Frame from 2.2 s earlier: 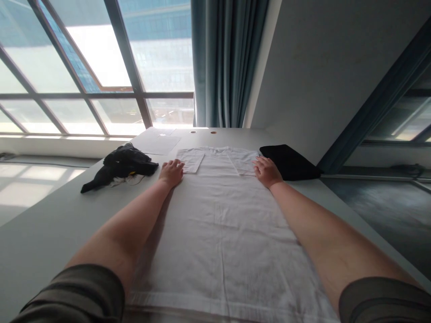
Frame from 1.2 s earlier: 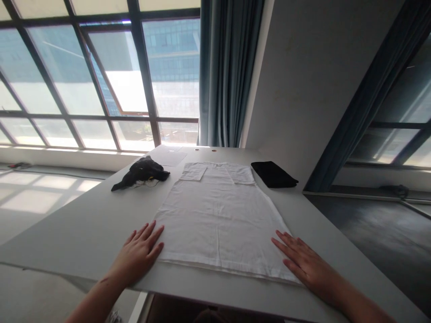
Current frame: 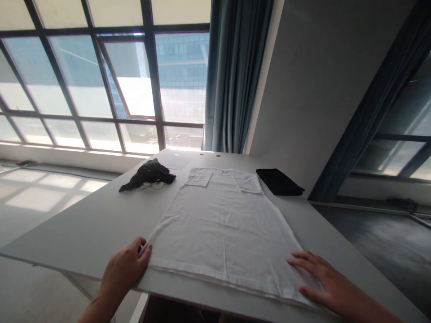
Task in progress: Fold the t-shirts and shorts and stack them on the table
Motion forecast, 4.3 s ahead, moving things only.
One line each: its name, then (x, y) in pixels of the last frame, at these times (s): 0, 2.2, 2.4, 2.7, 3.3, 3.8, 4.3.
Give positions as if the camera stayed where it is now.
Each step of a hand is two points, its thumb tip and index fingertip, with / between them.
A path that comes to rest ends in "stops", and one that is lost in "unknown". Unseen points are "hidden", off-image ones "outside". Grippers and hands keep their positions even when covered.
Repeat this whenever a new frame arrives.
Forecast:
white t-shirt: (224, 224) (231, 218) (230, 217) (230, 214) (233, 222) (240, 213) (236, 207)
right hand: (298, 286)/(288, 264) (219, 176)/(219, 176) unknown

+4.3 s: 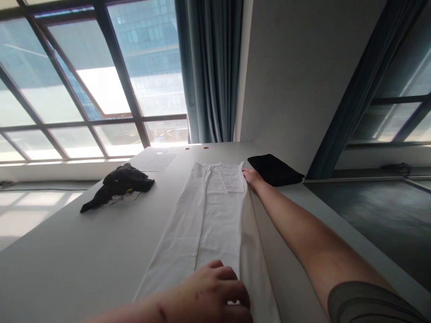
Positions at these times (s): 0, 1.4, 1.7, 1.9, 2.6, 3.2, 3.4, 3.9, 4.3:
white t-shirt: (215, 224) (207, 228) (203, 234) (210, 235) (213, 241) (211, 245) (210, 253) (212, 214) (210, 214)

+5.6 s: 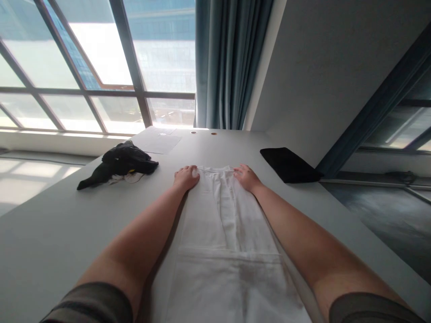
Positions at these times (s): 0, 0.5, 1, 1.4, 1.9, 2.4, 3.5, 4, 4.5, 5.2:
white t-shirt: (224, 238) (225, 234) (228, 244) (233, 264) (231, 259) (230, 257) (224, 218) (226, 220) (228, 280) (229, 270)
left hand: (198, 174)/(196, 168) (198, 166)/(199, 159) (190, 179)/(192, 166) (188, 234)/(195, 233) (210, 217)/(211, 201) (206, 209)/(209, 195) (183, 245)/(197, 240) (189, 235)/(184, 234) (188, 221)/(180, 223) (190, 222)/(187, 223)
right hand: (236, 173)/(235, 169) (239, 167)/(241, 165) (254, 180)/(252, 173) (267, 237)/(266, 236) (238, 213)/(234, 196) (242, 206)/(237, 193) (275, 262)/(266, 258) (283, 257)/(288, 260) (267, 235)/(267, 236) (260, 228)/(257, 228)

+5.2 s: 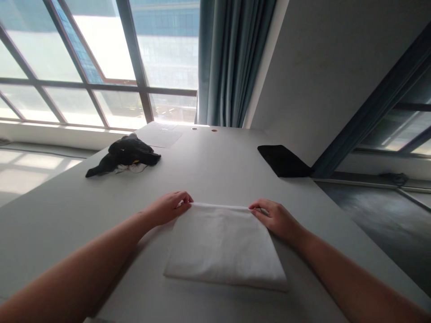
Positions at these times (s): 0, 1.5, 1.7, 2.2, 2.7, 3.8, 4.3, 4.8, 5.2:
white t-shirt: (224, 244) (224, 234) (224, 233) (222, 234) (221, 255) (209, 263) (209, 262) (207, 260) (205, 261)
left hand: (191, 204)/(188, 206) (216, 238)/(222, 217) (213, 227)/(215, 208) (203, 214)/(202, 198) (202, 214)/(193, 218) (206, 220)/(200, 221) (204, 217)/(199, 220) (202, 213)/(198, 220) (201, 213)/(200, 219)
right hand: (252, 211)/(250, 212) (230, 233)/(227, 209) (230, 232)/(228, 208) (235, 225)/(232, 205) (237, 225)/(237, 213) (239, 218)/(231, 207) (243, 225)/(230, 218) (236, 230)/(225, 223) (235, 242)/(224, 230)

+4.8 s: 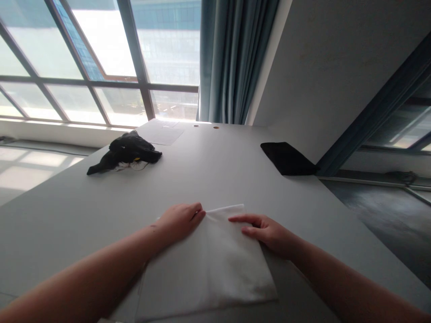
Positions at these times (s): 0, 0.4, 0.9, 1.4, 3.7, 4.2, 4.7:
white t-shirt: (209, 260) (205, 262) (207, 256) (213, 257) (294, 152) stops
left hand: (203, 212)/(199, 219) (202, 212)/(202, 218) (201, 212)/(203, 215) (201, 218)/(203, 219) (198, 220)/(201, 221) (176, 182)/(180, 182) (134, 156)/(121, 148)
right hand: (238, 231)/(227, 222) (237, 243)/(226, 230) (246, 228)/(233, 219) (250, 234)/(236, 221) (305, 165)/(309, 157) (287, 170)/(289, 172) (239, 192)/(235, 191)

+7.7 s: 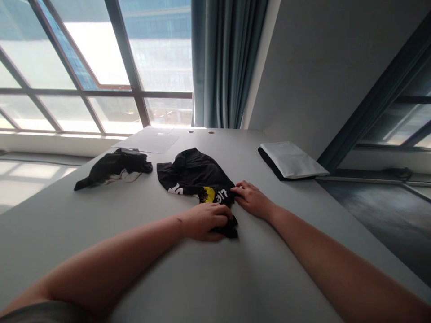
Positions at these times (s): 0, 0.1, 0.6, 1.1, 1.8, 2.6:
black t-shirt with yellow and white print: (199, 181) (198, 180) (198, 178) (201, 177) (210, 176) (213, 182)
left hand: (224, 238)/(224, 230) (221, 232)/(223, 221) (216, 226)/(221, 217) (207, 204)/(209, 197) (197, 181)/(198, 183) (203, 193)/(202, 192)
right hand: (236, 197)/(229, 191) (236, 196)/(231, 193) (233, 203)/(225, 192) (233, 197)/(229, 199) (232, 208)/(222, 190) (238, 189)/(238, 194)

